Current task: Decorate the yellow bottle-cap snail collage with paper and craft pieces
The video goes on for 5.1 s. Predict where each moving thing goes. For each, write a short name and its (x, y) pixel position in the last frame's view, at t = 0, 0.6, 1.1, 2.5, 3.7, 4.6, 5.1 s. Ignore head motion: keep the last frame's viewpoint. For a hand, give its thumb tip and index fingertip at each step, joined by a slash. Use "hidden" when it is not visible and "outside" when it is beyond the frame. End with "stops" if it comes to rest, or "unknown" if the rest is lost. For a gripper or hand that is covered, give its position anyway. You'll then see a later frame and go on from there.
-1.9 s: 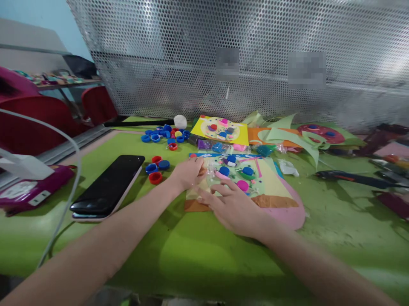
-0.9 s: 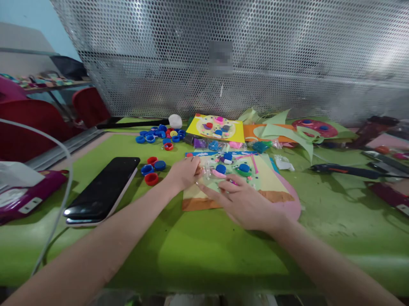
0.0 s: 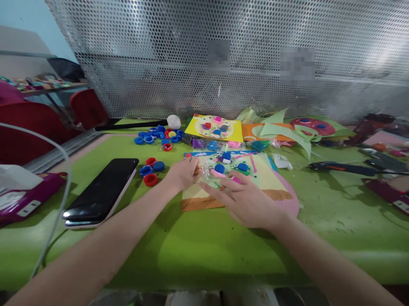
small clear plastic clay bag: (204, 170) (209, 171) (215, 173) (202, 169) (202, 170) (203, 171) (215, 180)
left hand: (198, 172)/(197, 168) (204, 175)/(203, 169) (209, 177)/(209, 171) (198, 172)/(195, 170) (197, 172)/(195, 169) (197, 172)/(196, 170) (205, 180)/(207, 174)
right hand: (227, 201)/(202, 183) (224, 174)/(219, 148) (224, 173)/(228, 140) (214, 206)/(193, 182) (225, 205)/(205, 175) (233, 195)/(218, 167) (229, 181)/(227, 151)

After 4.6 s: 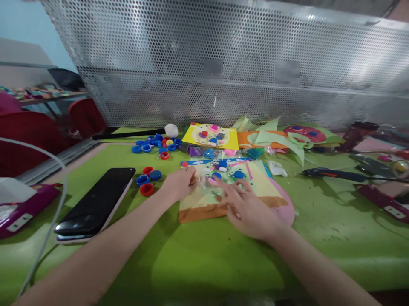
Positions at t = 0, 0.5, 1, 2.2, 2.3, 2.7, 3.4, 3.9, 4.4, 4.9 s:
small clear plastic clay bag: (200, 179) (210, 189) (213, 191) (198, 178) (198, 177) (214, 201) (235, 179) (281, 163) stops
pale yellow bottle-cap snail collage: (228, 186) (228, 186) (228, 186) (228, 186) (228, 186) (228, 186) (228, 186) (220, 183) (217, 182) (212, 181)
left hand: (194, 181)/(193, 178) (202, 189)/(203, 182) (204, 193)/(207, 183) (194, 182)/(192, 179) (193, 181)/(191, 178) (217, 205)/(217, 190) (240, 182)/(237, 186) (198, 179)/(194, 161) (213, 217)/(228, 189) (198, 180)/(195, 164)
right hand: (230, 204)/(214, 177) (225, 189)/(222, 160) (221, 192)/(219, 163) (222, 213)/(205, 190) (223, 211)/(208, 185) (225, 192)/(217, 186) (245, 186)/(245, 191) (278, 171)/(278, 155) (267, 186)/(256, 178) (261, 182)/(250, 170)

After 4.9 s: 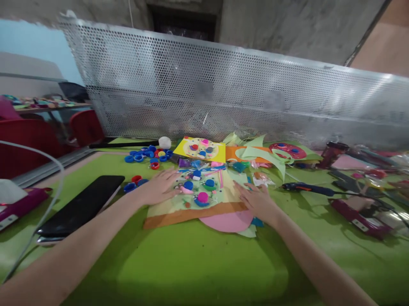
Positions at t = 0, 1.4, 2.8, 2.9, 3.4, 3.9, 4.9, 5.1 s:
left hand: (182, 191)/(183, 176) (185, 180)/(185, 172) (187, 183)/(187, 173) stops
right hand: (243, 194)/(234, 183) (222, 219)/(208, 202) (226, 231)/(213, 207) (224, 233)/(212, 212) (230, 235)/(217, 214) (241, 226)/(228, 201) (237, 239)/(223, 211) (236, 245)/(221, 215)

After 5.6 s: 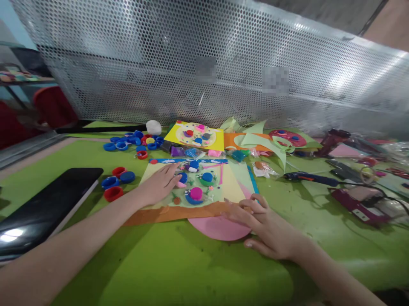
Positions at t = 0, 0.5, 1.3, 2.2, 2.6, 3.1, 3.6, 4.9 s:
right hand: (239, 242)/(223, 207) (241, 234)/(227, 196) (243, 234)/(229, 194) (241, 235)/(227, 197) (251, 234)/(239, 196) (266, 232)/(255, 194) (249, 234)/(238, 194) (260, 226)/(252, 187)

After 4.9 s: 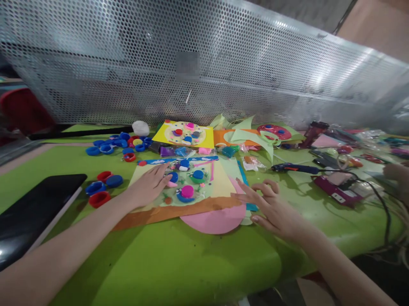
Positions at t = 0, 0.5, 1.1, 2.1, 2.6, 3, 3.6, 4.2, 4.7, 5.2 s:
left hand: (172, 174)/(170, 163) (172, 175)/(171, 163) (172, 175)/(170, 163) (171, 175)/(170, 164) (171, 174)/(170, 163) (185, 182)/(191, 159) (240, 187)/(241, 184) (240, 183)/(246, 176) (237, 175)/(244, 162) unknown
right hand: (249, 217)/(240, 181) (228, 215)/(217, 184) (235, 214)/(225, 184) (265, 218)/(258, 184) (253, 217)/(246, 188) (238, 211)/(238, 178) (235, 211)/(247, 174) (239, 211)/(248, 173) (239, 214)/(252, 174) (236, 214)/(239, 179)

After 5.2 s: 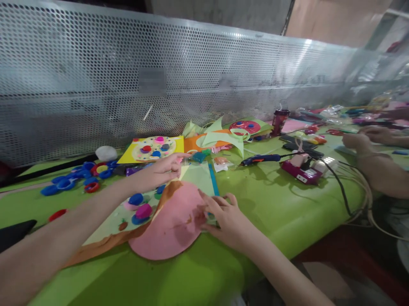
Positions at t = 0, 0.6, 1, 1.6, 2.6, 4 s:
pink paper circle: (169, 224) (189, 230) (188, 230) (184, 235) (175, 232) (161, 244)
right hand: (201, 224)/(198, 188) (219, 223)/(206, 207) (218, 223)/(206, 203) (204, 249)/(199, 214) (209, 230)/(198, 230) (184, 211)/(184, 206)

